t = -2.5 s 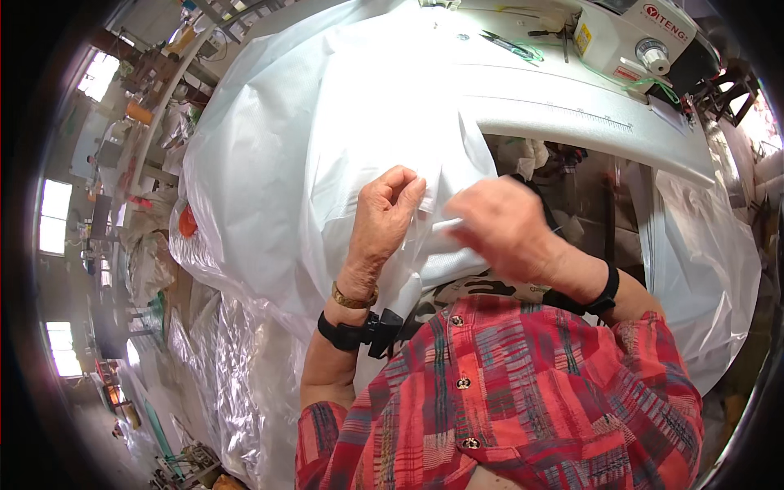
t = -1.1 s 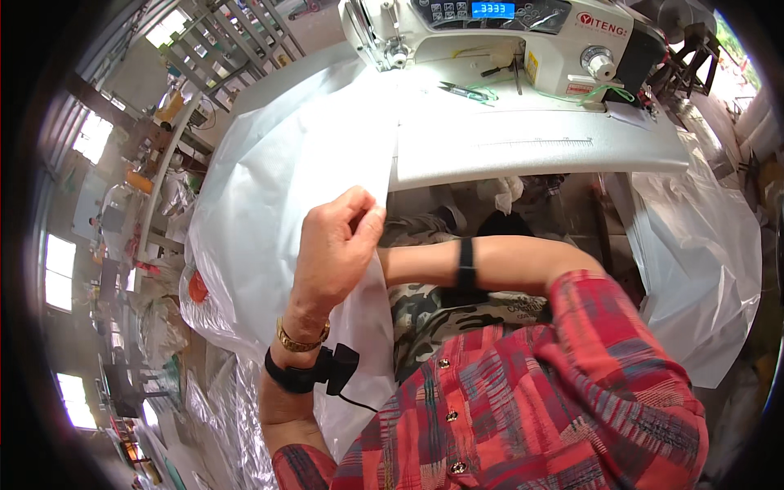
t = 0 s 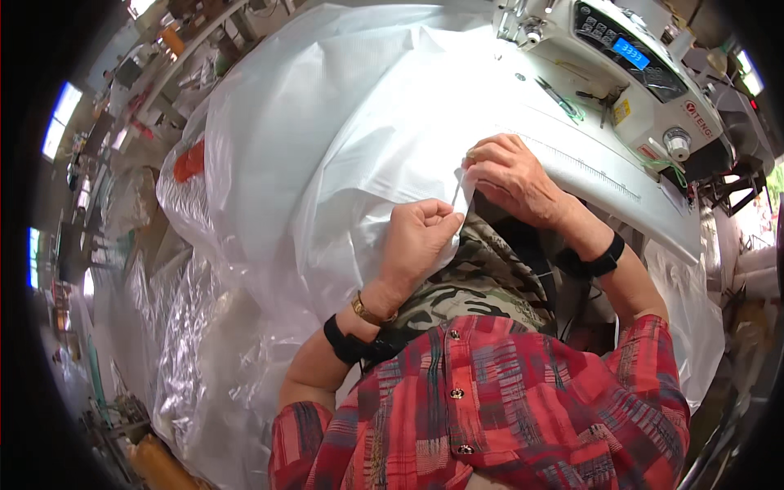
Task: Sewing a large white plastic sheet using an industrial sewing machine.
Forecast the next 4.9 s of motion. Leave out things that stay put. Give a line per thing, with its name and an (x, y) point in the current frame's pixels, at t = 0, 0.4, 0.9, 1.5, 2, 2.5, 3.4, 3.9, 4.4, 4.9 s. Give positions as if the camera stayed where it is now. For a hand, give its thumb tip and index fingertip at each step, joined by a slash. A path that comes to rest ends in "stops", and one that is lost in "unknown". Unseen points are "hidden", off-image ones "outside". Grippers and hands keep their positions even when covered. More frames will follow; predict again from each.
large white plastic sheet: (343, 141) (343, 161) (343, 164) (341, 158) (343, 140) (348, 135) (356, 125) (358, 104) (346, 100) (337, 100)
left hand: (462, 216)/(462, 224) (458, 222)/(460, 232) (457, 234)/(454, 185) (451, 219)/(454, 187) (442, 205)/(448, 192) (432, 216)/(439, 200) (465, 234)/(465, 227) (467, 190)/(454, 193) (478, 135)/(471, 138) (491, 97)/(485, 99)
right hand: (482, 189)/(472, 179) (472, 223)/(464, 211) (466, 220)/(470, 213) (462, 183)/(466, 173) (472, 153)/(483, 130) (480, 127)/(486, 102) (482, 102)/(495, 82) (481, 109)/(496, 91) (483, 122)/(490, 86) (498, 102)/(493, 90)

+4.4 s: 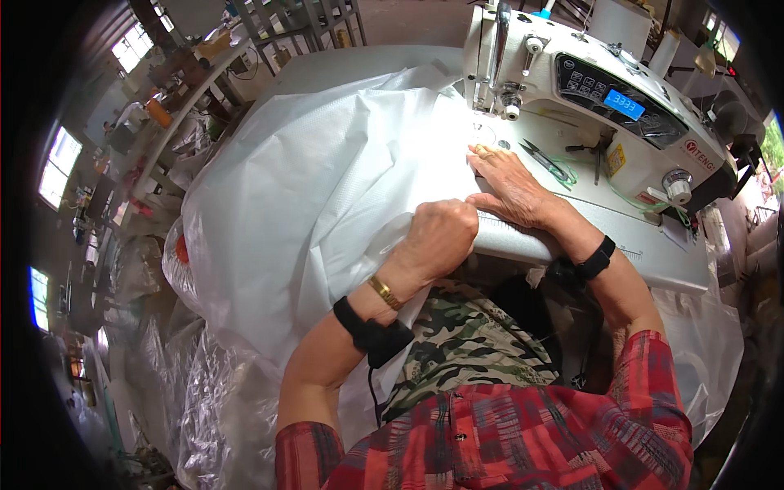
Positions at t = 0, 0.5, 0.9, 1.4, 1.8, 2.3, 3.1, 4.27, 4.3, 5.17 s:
large white plastic sheet: (325, 202) (316, 202) (328, 189) (325, 189) (324, 192) (315, 192) (311, 196) (345, 239) (343, 242) (315, 260)
left hand: (464, 222)/(457, 226) (474, 172)/(469, 174) (464, 195)/(461, 192) (464, 172)/(460, 172) (462, 158)/(457, 160) (462, 152)/(458, 154) (461, 150)/(456, 153) (312, 314)/(304, 315) (289, 314)/(283, 317) (430, 351)/(433, 326)
right hand: (468, 203)/(472, 157) (483, 176)/(476, 161) (485, 166)/(477, 159) (481, 167)/(477, 159) (478, 167)/(474, 155) (478, 165)/(474, 154) (477, 165)/(471, 150) (484, 179)/(482, 163) (482, 179)/(481, 163) (379, 251)/(374, 219)

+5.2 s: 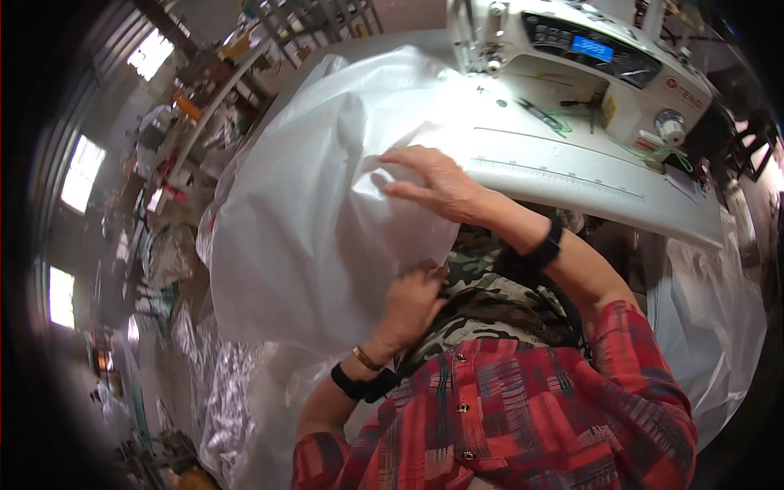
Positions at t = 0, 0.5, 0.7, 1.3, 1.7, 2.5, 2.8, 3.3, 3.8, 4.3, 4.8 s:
large white plastic sheet: (337, 202) (345, 231) (345, 231) (345, 231) (345, 231) (345, 231) (345, 231) (345, 231) (345, 231) (345, 231) (357, 198)
right hand: (389, 187)/(386, 162) (350, 391)/(339, 377) (312, 394)/(287, 371) (302, 380)/(280, 351) (302, 367)/(291, 345) (312, 405)/(298, 391) (314, 395)/(300, 389) (319, 381)/(304, 368) (339, 406)/(328, 394) (457, 248)/(467, 253) (452, 277)/(445, 288)

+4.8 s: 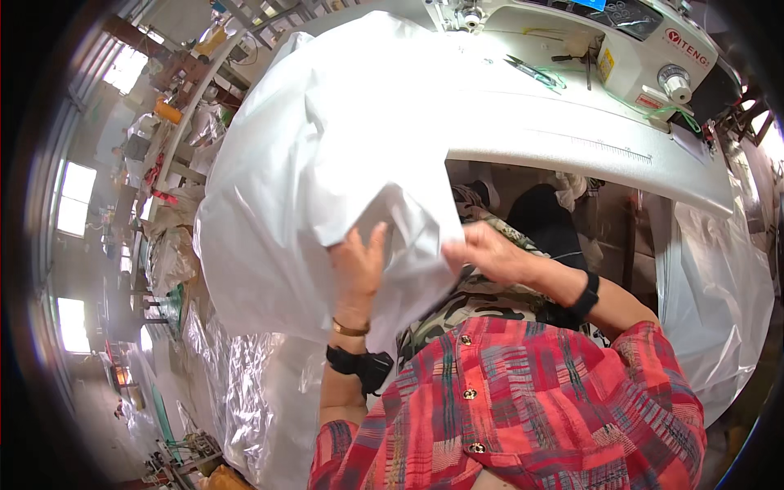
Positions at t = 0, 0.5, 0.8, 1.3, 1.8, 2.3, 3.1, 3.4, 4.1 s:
large white plastic sheet: (337, 178) (339, 166) (324, 184) (308, 211) (309, 211) (320, 195) (332, 199) (326, 180) (345, 222)
left hand: (379, 227)/(357, 210) (337, 215)/(333, 181) (416, 247)/(426, 228) (425, 246)/(417, 221) (419, 225)/(397, 191) (366, 241)/(343, 222) (344, 272)/(337, 262) (294, 258)/(290, 247) (306, 306)/(303, 295)
right hand: (445, 254)/(439, 265) (388, 340)/(382, 329) (406, 363)/(407, 350) (386, 158)/(376, 161) (293, 182)/(264, 137) (429, 194)/(441, 211) (408, 234)/(419, 247) (388, 250)/(399, 262) (473, 236)/(458, 220)

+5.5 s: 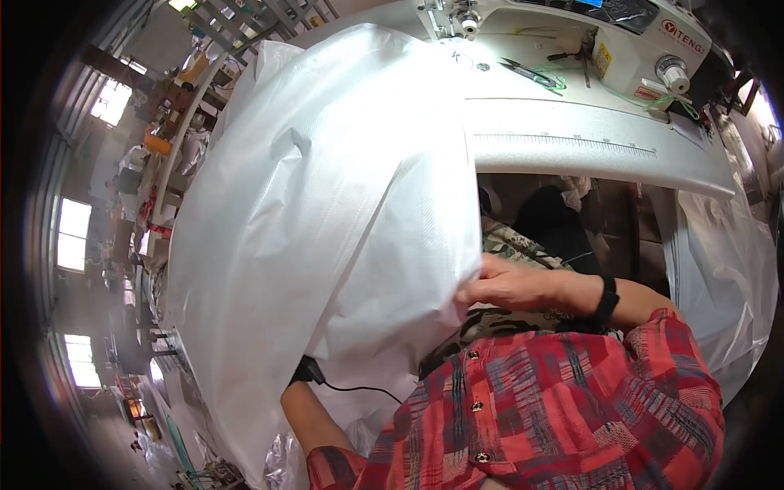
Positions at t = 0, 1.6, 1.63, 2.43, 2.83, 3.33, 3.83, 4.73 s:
large white plastic sheet: (331, 214) (331, 227) (332, 226) (361, 202) (367, 191) (369, 180) (360, 193) (350, 194)
left hand: (341, 249)/(349, 249) (377, 222)/(384, 190) (365, 216)/(369, 183) (430, 220)/(425, 236) (401, 221)/(432, 235) (432, 233)/(428, 239) (428, 239)/(422, 245) (447, 249)/(445, 260)
right hand: (460, 298)/(442, 303) (420, 300)/(424, 311) (419, 301)/(424, 312) (446, 281)/(446, 299) (426, 291)/(444, 287) (436, 297)/(437, 291) (489, 225)/(500, 216) (453, 294)/(464, 286)

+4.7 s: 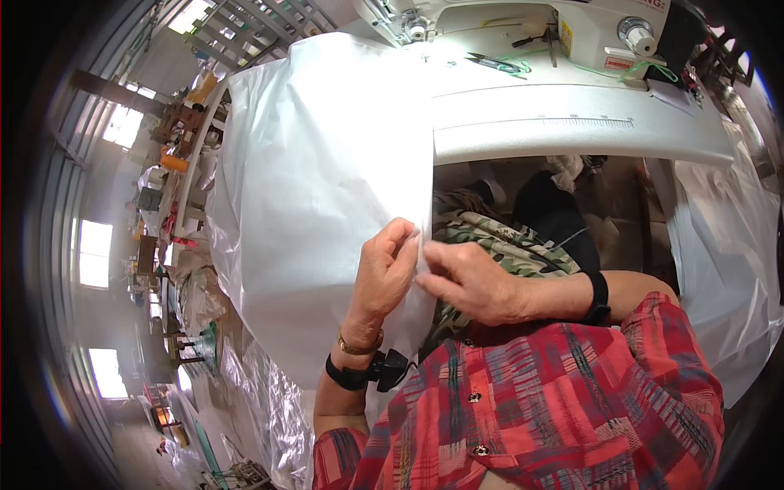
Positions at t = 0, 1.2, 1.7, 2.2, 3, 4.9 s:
large white plastic sheet: (325, 196) (306, 200) (309, 205) (308, 208) (322, 214) (348, 223)
left hand: (417, 237)/(417, 247) (379, 253)/(378, 252) (387, 251)/(383, 252) (388, 252)/(386, 253) (403, 254)/(401, 252) (466, 258)/(462, 253)
right hand: (421, 278)/(434, 270) (425, 158)/(431, 160) (434, 86)/(427, 83) (429, 121)/(419, 124) (436, 71)/(427, 71) (442, 78)/(457, 67)

